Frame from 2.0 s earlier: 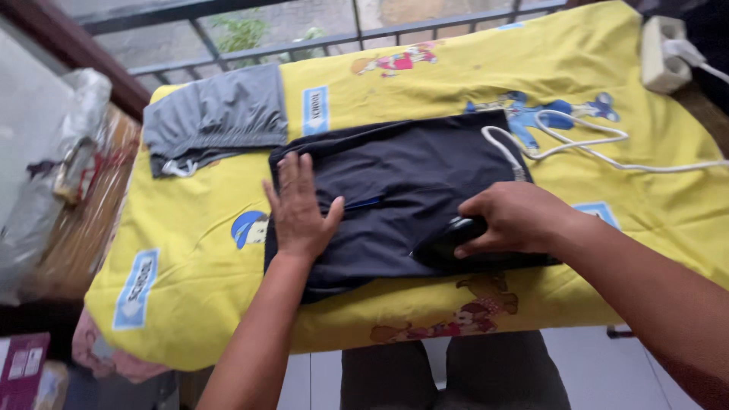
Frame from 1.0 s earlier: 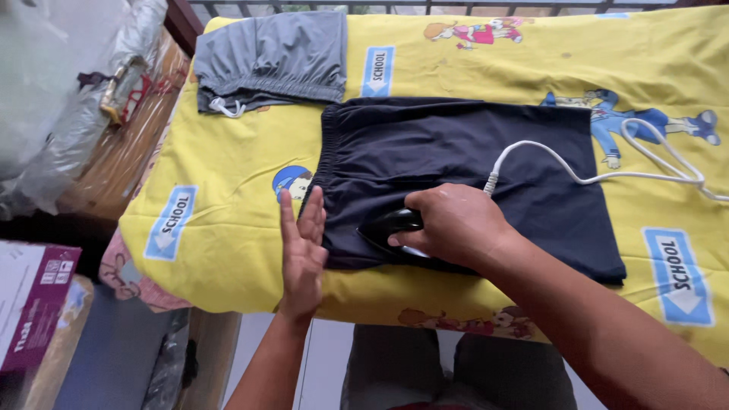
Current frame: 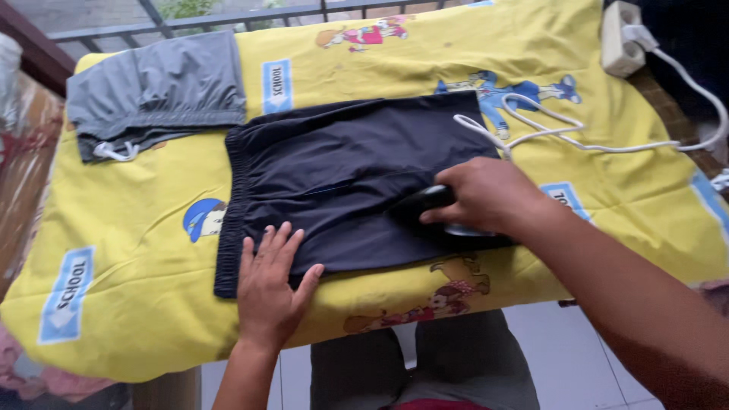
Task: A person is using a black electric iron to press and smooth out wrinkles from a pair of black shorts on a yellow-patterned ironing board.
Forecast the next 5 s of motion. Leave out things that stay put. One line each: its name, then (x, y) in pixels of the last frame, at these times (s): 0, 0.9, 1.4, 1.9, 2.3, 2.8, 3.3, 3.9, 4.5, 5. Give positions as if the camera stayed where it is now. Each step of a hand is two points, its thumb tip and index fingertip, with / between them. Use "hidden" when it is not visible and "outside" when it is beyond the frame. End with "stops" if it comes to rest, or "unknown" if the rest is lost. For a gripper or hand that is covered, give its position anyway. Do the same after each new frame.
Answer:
black electric iron: (444, 210) (550, 189) (520, 207) (476, 178) (463, 186) (425, 196) (412, 218) (356, 238) (323, 253) (298, 261)
left hand: (320, 267)/(302, 232) (435, 208)/(439, 202) (372, 134)/(374, 131) (461, 255)/(448, 218) (389, 265)/(397, 228) (340, 268)/(355, 246) (266, 277)/(286, 266) (258, 285)/(274, 282) (187, 309)/(211, 297) (203, 289)/(214, 273)
right hand: (424, 221)/(449, 202) (529, 160)/(559, 166) (516, 208)/(525, 183) (451, 166)/(473, 150) (440, 192)/(462, 174) (403, 208)/(428, 193) (403, 234)/(432, 208) (349, 249)/(372, 228) (316, 270)/(333, 244) (292, 273)/(307, 249)

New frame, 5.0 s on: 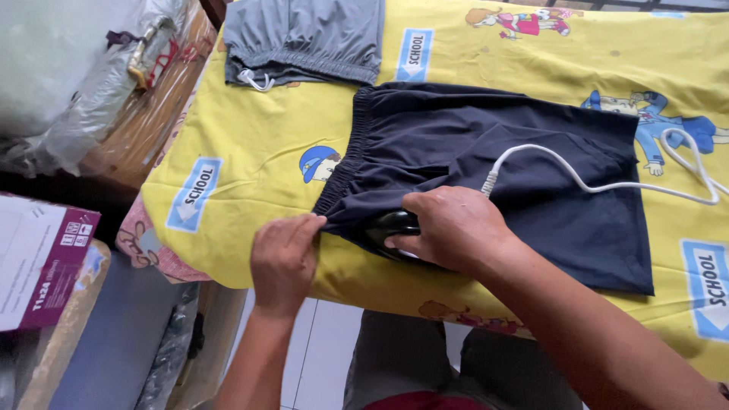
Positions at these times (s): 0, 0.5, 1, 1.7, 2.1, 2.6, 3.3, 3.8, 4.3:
black electric iron: (404, 231) (381, 231) (498, 232) (610, 232) (615, 216) (606, 221) (607, 205) (598, 195) (598, 188)
black shorts: (492, 184) (491, 185) (479, 183) (479, 183) (479, 183) (479, 183) (476, 187) (482, 187) (476, 189)
left hand: (311, 228)/(325, 217) (308, 229)/(327, 209) (486, 240)/(491, 198) (554, 276)/(555, 227) (555, 276)/(559, 227) (562, 283)/(560, 228) (499, 136)/(499, 130) (560, 305)/(531, 300) (487, 146)/(474, 148)
right hand: (397, 241)/(415, 223) (371, 239)/(391, 222) (488, 245)/(502, 228) (595, 202)/(636, 199) (599, 170)/(626, 195) (601, 175)/(634, 172) (599, 151)/(622, 141) (592, 147)/(611, 138) (584, 151)/(605, 136)

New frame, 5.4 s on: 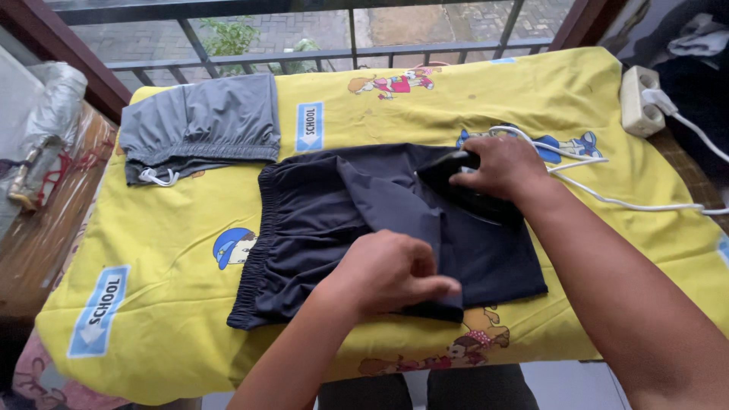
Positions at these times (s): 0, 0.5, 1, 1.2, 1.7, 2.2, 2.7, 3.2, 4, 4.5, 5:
black electric iron: (469, 184) (458, 184) (431, 171) (420, 171) (376, 157) (324, 157) (302, 155) (344, 158) (460, 184) (476, 177) (496, 218)
black shorts: (393, 231) (398, 233) (391, 233) (389, 234) (388, 233) (378, 231) (364, 222) (375, 234) stops
left hand: (447, 285)/(426, 279) (323, 158)/(320, 158) (312, 162)/(299, 150) (292, 165)/(291, 160) (277, 165)/(278, 161) (271, 159)/(270, 155) (249, 155)/(245, 136) (328, 180)/(310, 157) (335, 188)/(317, 165) stops
right hand: (454, 177)/(467, 160) (443, 183)/(457, 165) (413, 170)/(436, 158) (403, 179)/(419, 162) (359, 170)/(374, 153) (314, 170)/(328, 151) (292, 160)/(311, 144) (321, 155)/(343, 142) (439, 167)/(469, 159) (457, 150)/(478, 161) (480, 182)/(513, 185)

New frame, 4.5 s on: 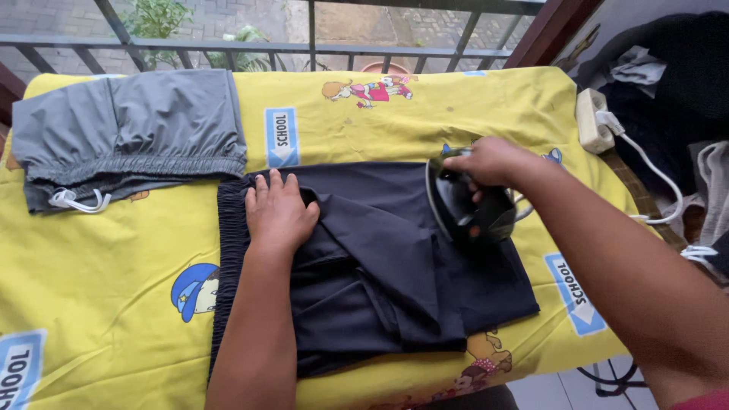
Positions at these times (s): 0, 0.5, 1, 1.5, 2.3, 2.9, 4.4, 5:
black electric iron: (467, 196) (487, 238) (482, 214) (494, 242) (547, 197) stops
left hand: (315, 205)/(289, 176) (313, 205)/(289, 176) (313, 204)/(290, 176) (315, 203)/(290, 176) (310, 195)/(289, 171) (301, 188)/(298, 177) (479, 180)/(454, 171) (476, 215)/(479, 184)
right hand: (447, 167)/(466, 179) (473, 201)/(501, 203) (461, 186)/(490, 204) (485, 211)/(508, 206) (407, 278)/(438, 261) (476, 150)/(476, 141) (494, 286)/(512, 265) (514, 263)/(531, 244)

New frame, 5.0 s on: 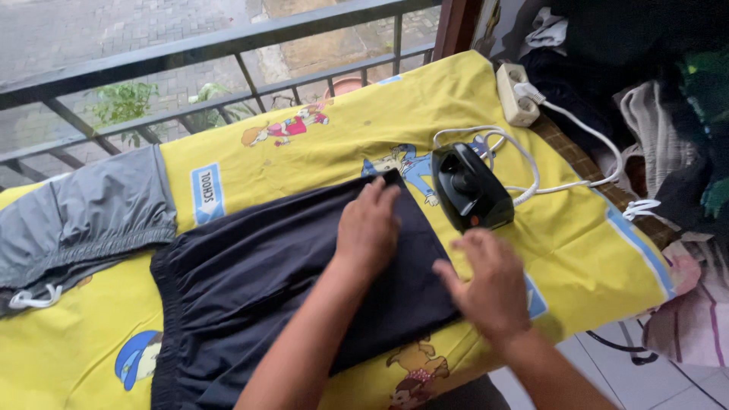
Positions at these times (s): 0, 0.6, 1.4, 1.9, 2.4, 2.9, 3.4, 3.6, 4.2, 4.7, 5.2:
black electric iron: (472, 186) (458, 190) (416, 231) (423, 261) (408, 278) (403, 218) (371, 291) (348, 291) (314, 343) (231, 386) (237, 373)
left hand: (401, 222)/(397, 192) (409, 288)/(377, 248) (408, 297)/(374, 262) (402, 296)/(374, 263) (377, 311)/(332, 265) (375, 311)/(334, 268) (313, 345)/(257, 308) (311, 349)/(255, 315) (194, 377)/(176, 350) outside/(72, 397) (164, 408)/(110, 391)
right hand: (439, 263)/(451, 242) (444, 169)/(453, 141) (402, 208)/(396, 181) (407, 237)/(410, 211) (389, 266)/(392, 235) (370, 195)/(393, 181) (356, 300)/(349, 261) (335, 303)/(325, 271) (311, 362)/(286, 334) (205, 404)/(186, 373) (212, 393)/(199, 371)

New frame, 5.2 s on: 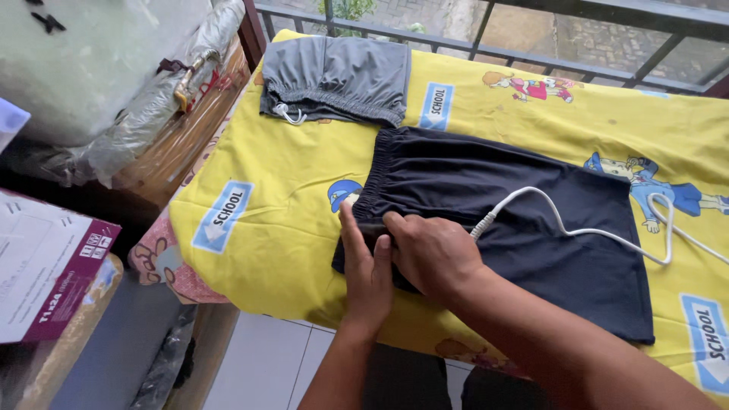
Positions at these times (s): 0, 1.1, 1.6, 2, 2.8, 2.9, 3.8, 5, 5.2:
black electric iron: (410, 253) (472, 171) (553, 196) (604, 213) (702, 221) outside outside stops
black shorts: (501, 225) (501, 225) (501, 225) (501, 225) (501, 225) (501, 225) (503, 242) (543, 178) (542, 188)
left hand: (384, 236)/(344, 202) (450, 173)/(432, 133) (475, 186)/(450, 155) (473, 189)/(449, 156) (473, 189)/(448, 157) (472, 189)/(448, 157) (408, 150)/(406, 138) (402, 206)/(410, 205) (391, 218)/(403, 220)
right hand: (394, 253)/(397, 231) (443, 155)/(450, 139) (537, 174)/(554, 167) (594, 186)/(619, 180) (701, 188)/outside outside (602, 198)/(605, 174) (653, 265)/(638, 252) (658, 275)/(641, 263)

